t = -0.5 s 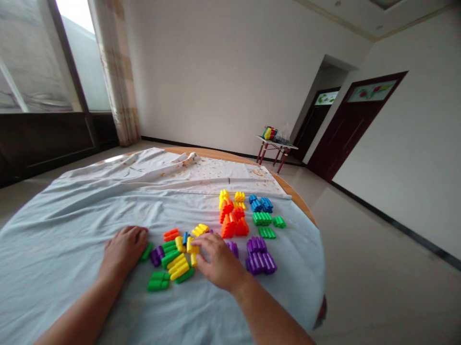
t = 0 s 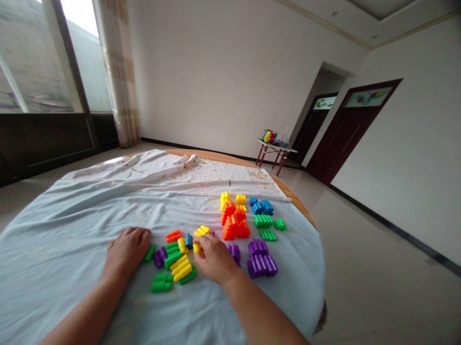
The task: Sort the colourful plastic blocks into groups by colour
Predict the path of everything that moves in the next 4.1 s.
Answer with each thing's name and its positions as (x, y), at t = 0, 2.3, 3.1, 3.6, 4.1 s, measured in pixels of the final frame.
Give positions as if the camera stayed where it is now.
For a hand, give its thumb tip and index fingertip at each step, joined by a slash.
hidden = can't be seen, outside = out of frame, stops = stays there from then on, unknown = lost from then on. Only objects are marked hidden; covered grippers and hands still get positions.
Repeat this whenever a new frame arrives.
yellow three-peg block: (196, 247) (233, 209) (240, 198) stops
right hand: (198, 254)/(191, 243) (239, 218)/(234, 202) (247, 199)/(241, 191) (212, 229)/(203, 224) (197, 238)/(196, 233)

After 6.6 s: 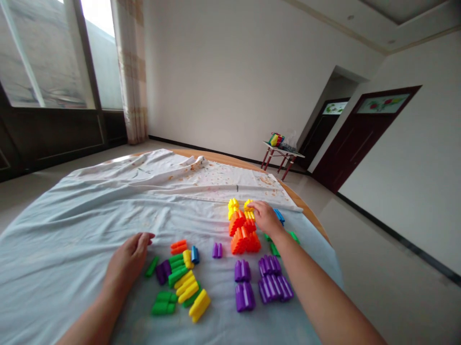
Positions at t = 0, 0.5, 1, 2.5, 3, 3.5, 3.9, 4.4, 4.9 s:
long yellow two-peg block: (200, 305) (200, 305) (200, 305) (200, 305) (200, 305) (200, 305) (200, 305) (200, 306) (211, 290)
green plastic block: (176, 262) (176, 262) (176, 262) (285, 255) (291, 267) (285, 247) (284, 249) stops
green two-peg block: (193, 296) (193, 296) (193, 296) (193, 296) (193, 296) (193, 296) (193, 296) (193, 296) (203, 277)
right hand: (256, 213)/(245, 209) (179, 281)/(172, 277) (190, 288)/(181, 283) (288, 267)/(280, 244) (292, 271)/(295, 259) (288, 254)/(281, 241) (285, 251)/(278, 243) (188, 314)/(183, 287) (210, 286)/(198, 267)

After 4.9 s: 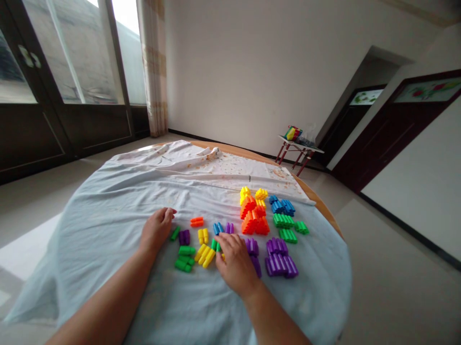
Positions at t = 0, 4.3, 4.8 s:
green plastic block: (187, 251) (268, 233) (294, 225)
right hand: (221, 253)/(212, 237) (268, 246)/(263, 223) (298, 237)/(286, 223)

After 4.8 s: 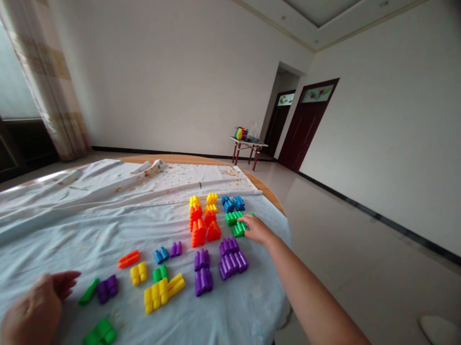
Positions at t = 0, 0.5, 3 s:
green plastic block: (100, 334) (100, 334) (230, 216)
right hand: (249, 232)/(236, 222) (234, 230)/(221, 225) (238, 216)/(224, 207)

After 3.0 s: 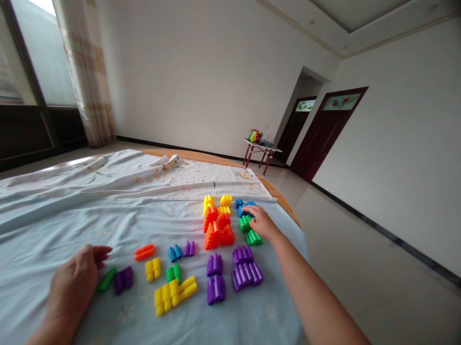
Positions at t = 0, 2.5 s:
green two-peg block: (174, 274) (256, 219)
right hand: (255, 222)/(241, 211) (261, 226)/(251, 214)

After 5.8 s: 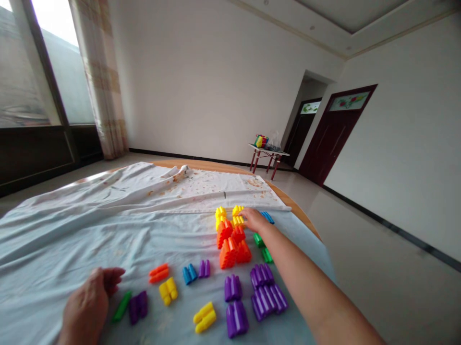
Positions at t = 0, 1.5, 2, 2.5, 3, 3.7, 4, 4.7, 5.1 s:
short yellow two-peg block: (169, 291) (169, 291) (169, 291) (174, 325) (171, 321) (175, 322) (163, 333) (239, 219) (238, 220)
left hand: (105, 269)/(123, 274) (124, 270)/(132, 268) (133, 269)/(138, 271) (135, 267)/(137, 271) (134, 267)/(135, 268) (133, 268)/(135, 269) (130, 268)/(134, 270) stops
right hand: (247, 221)/(238, 217) (198, 269)/(190, 263) (197, 296)/(182, 280) (174, 336)/(166, 322) (171, 314)/(166, 300) (171, 332)/(171, 315) (162, 340)/(159, 329) (247, 218)/(240, 216) (247, 221)/(238, 219)

